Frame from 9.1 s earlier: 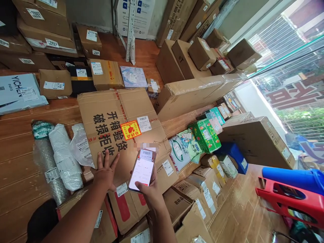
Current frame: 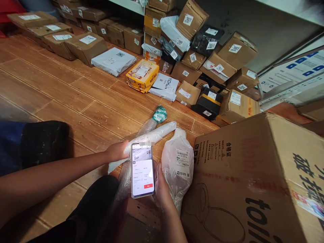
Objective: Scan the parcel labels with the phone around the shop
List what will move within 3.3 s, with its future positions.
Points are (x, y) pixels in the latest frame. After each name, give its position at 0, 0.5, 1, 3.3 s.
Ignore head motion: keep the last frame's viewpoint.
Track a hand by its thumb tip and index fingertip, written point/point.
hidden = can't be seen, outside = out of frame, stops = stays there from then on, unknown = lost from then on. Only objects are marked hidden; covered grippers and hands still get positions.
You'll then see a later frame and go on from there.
smartphone: hidden (143, 175) (119, 196) (132, 186)
white plastic-wrapped roll parcel: hidden (144, 144) hidden (149, 152)

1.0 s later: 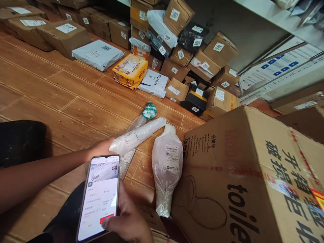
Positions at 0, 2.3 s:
smartphone: (99, 198) (118, 186)
right hand: (102, 231)/(102, 183) (125, 173)/(119, 175)

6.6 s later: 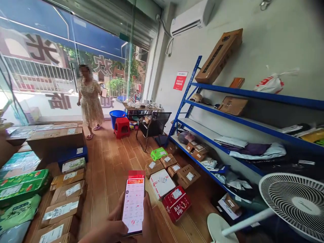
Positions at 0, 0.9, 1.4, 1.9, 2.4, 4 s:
smartphone: (134, 204) (161, 149) (172, 162) (172, 165) (171, 164) (167, 161)
left hand: (122, 229)/(126, 191) (152, 151)/(160, 147) (163, 160)/(175, 160) (169, 161)/(173, 162) (160, 163)/(172, 163) (158, 160)/(170, 158)
right hand: (147, 195)/(138, 188) (168, 145)/(165, 146) (171, 163)/(177, 159) (171, 163)/(177, 161) (182, 158)/(176, 161) (170, 157)/(169, 161)

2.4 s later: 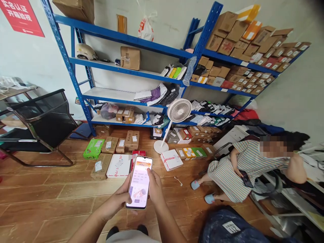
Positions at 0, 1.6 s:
left hand: (129, 203)/(134, 170) (123, 206)/(129, 171)
right hand: (148, 167)/(141, 171) (136, 181)/(135, 181)

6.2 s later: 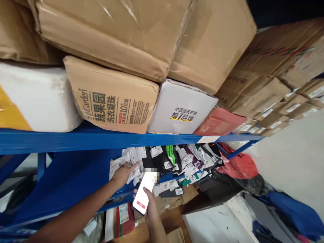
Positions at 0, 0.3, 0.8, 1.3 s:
smartphone: (144, 192) (141, 184) (146, 175) (149, 187)
left hand: (124, 172)/(136, 162) (120, 171)/(128, 166) (125, 175)/(129, 163) (132, 173)/(135, 163)
right hand: (144, 187)/(141, 183) (138, 178)/(138, 177) (144, 168)/(143, 168) (147, 182)/(148, 181)

